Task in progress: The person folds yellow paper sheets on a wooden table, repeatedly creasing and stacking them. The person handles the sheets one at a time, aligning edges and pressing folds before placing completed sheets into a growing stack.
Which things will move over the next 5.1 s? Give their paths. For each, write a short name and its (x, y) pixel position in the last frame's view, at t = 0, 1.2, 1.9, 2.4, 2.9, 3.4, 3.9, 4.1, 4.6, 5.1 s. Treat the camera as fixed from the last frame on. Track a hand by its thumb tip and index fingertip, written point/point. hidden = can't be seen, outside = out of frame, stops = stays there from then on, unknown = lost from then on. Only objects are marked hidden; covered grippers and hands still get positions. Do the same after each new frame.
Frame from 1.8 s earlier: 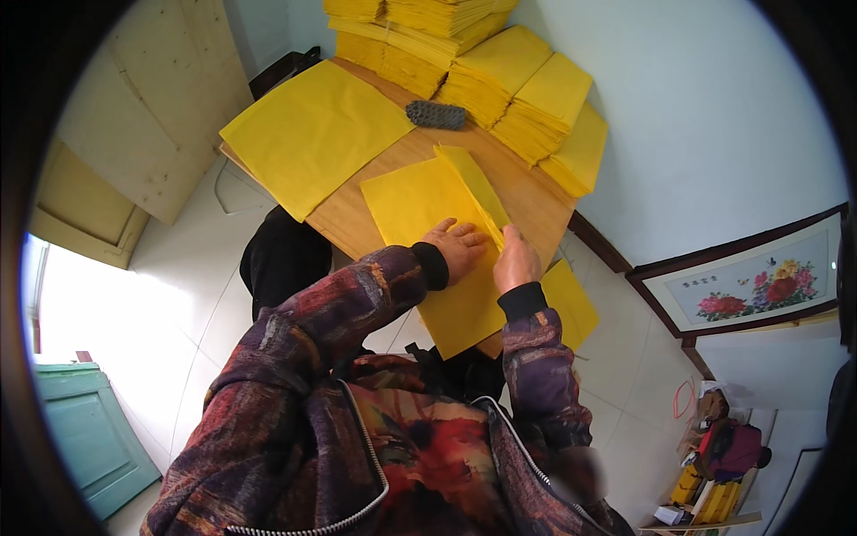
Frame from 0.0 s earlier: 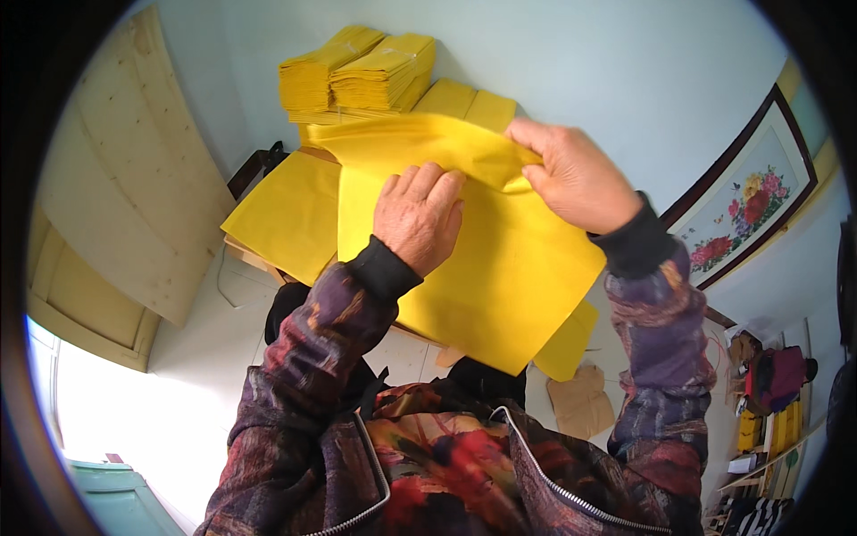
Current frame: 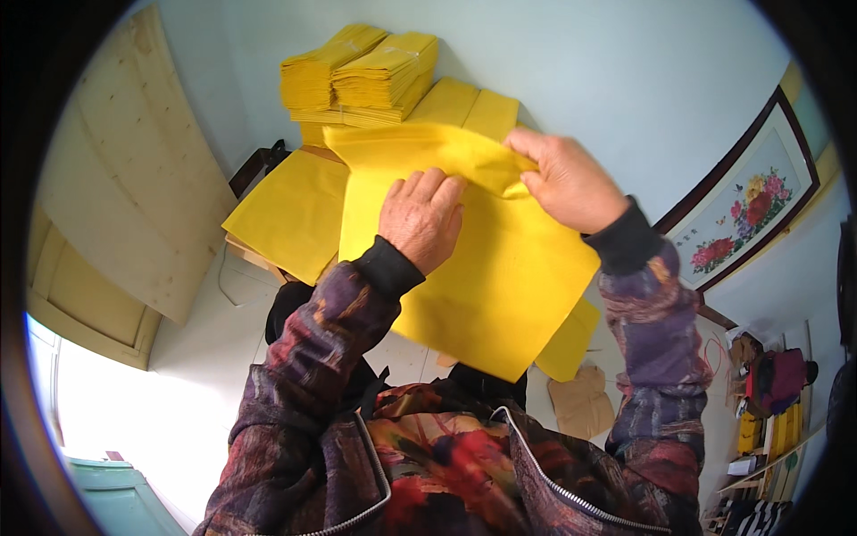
yellow paper sheet: (471, 244) (444, 284) (448, 287) (440, 293) (441, 294) (442, 291) (436, 294) (441, 290) stops
left hand: (454, 212)/(459, 191) (415, 289)/(417, 267) (394, 257)/(397, 228) (369, 243)/(368, 226) (365, 245)/(366, 227) (420, 318)/(434, 294) unknown
right hand: (535, 174)/(507, 153) (473, 270)/(470, 263) (507, 275)/(513, 257) (525, 280)/(524, 287) (524, 283)/(527, 293) (521, 285)/(522, 295) (519, 288)/(522, 298) (520, 290)/(524, 300) (523, 288)/(528, 297) (490, 259)/(491, 243)

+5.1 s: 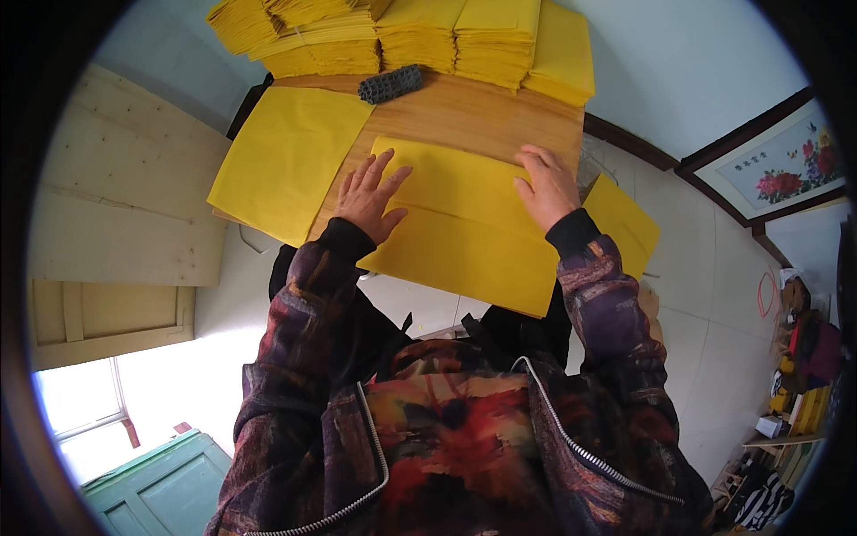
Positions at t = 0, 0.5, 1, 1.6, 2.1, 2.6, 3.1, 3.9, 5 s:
left hand: (397, 212)/(407, 168) (400, 230)/(390, 174) (387, 212)/(374, 177) (369, 204)/(367, 180) (376, 206)/(372, 193) (368, 203)/(366, 183) (394, 185)/(400, 167) (457, 194)/(461, 158) (355, 189)/(357, 164)
right hand: (521, 179)/(522, 158) (493, 199)/(489, 166) (498, 203)/(488, 175) (495, 209)/(480, 180) (486, 215)/(469, 195) (500, 218)/(476, 207) (498, 222)/(482, 210) (457, 197)/(476, 164) (565, 225)/(586, 202)

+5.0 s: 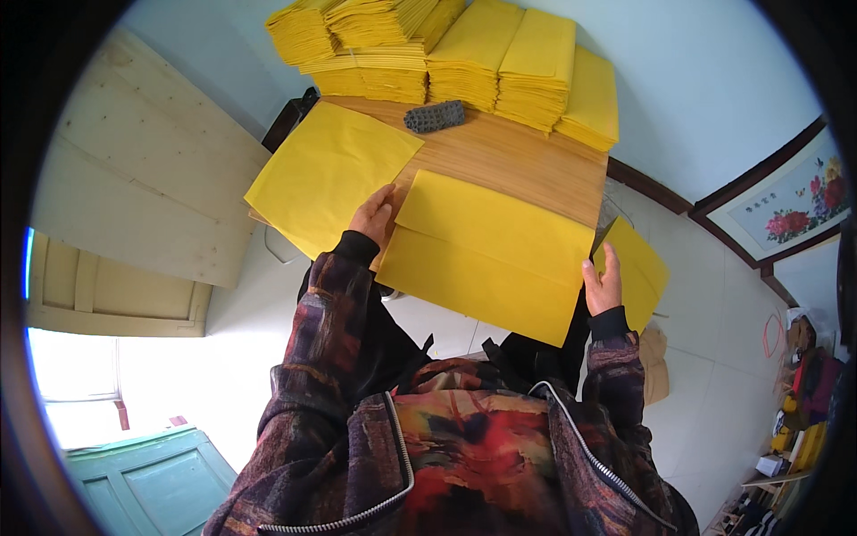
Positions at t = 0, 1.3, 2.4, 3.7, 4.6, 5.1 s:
left hand: (392, 211)/(395, 188) (361, 191)/(343, 171) (412, 231)/(406, 197) (379, 230)/(374, 205) (396, 246)/(389, 218) (391, 252)/(394, 220)
right hand: (584, 262)/(604, 242) (542, 250)/(560, 214) (578, 290)/(605, 259) (589, 255)/(597, 245) (586, 227)/(588, 235) (580, 226)/(585, 237)

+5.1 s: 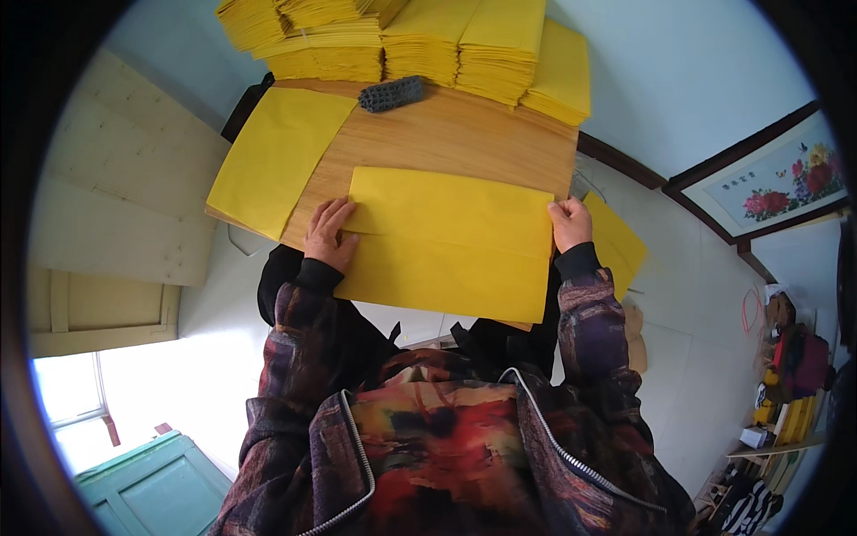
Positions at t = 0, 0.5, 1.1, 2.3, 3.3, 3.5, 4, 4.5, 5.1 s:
left hand: (349, 239)/(351, 205) (346, 239)/(348, 208) (349, 241)/(348, 208) (344, 232)/(353, 212) (394, 210)/(375, 173) unknown
right hand: (549, 203)/(554, 215) (548, 207)/(554, 216) (519, 194)/(526, 179) (454, 222)/(449, 187) (520, 228)/(548, 193) (537, 221)/(566, 192) (452, 238)/(486, 190) (511, 238)/(542, 203) (433, 226)/(460, 182)

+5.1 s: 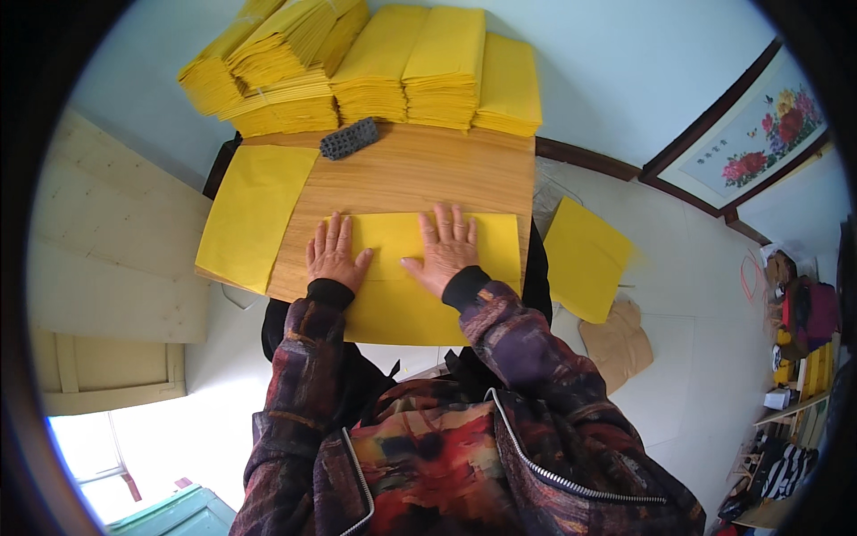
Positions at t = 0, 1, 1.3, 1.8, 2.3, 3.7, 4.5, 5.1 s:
yellow paper sheet: (426, 277) (423, 275) (426, 277) (418, 278) (423, 276) (419, 256) stops
right hand: (407, 260)/(427, 213) (475, 258)/(502, 217) (377, 272)/(390, 229) (462, 262)/(494, 217) (508, 311)/(518, 269) (520, 291)/(518, 274) (513, 255)/(524, 265) (513, 255)/(525, 264)

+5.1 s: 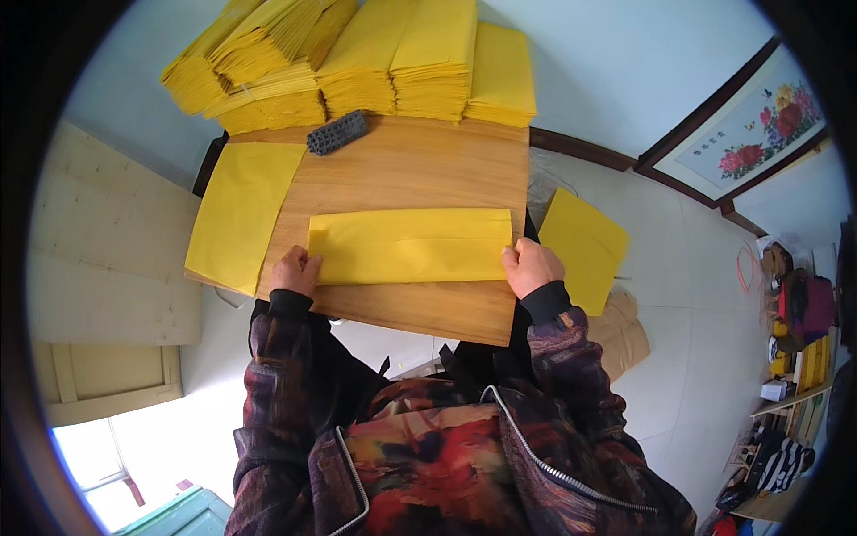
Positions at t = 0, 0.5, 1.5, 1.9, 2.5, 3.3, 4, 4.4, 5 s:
left hand: (320, 256)/(306, 263) (323, 256)/(311, 260) (359, 256)/(355, 238) (371, 259)/(352, 223) (348, 259)/(334, 225) (354, 257)/(336, 223) (381, 245)/(365, 213) (382, 247)/(362, 210) (345, 247)/(329, 213)
right hand: (507, 250)/(519, 259) (467, 244)/(477, 239) (445, 242)/(459, 205) (447, 243)/(460, 207) (326, 259)/(337, 221) (470, 241)/(497, 204) (468, 246)/(493, 207) (472, 246)/(495, 207) (341, 258)/(353, 218)

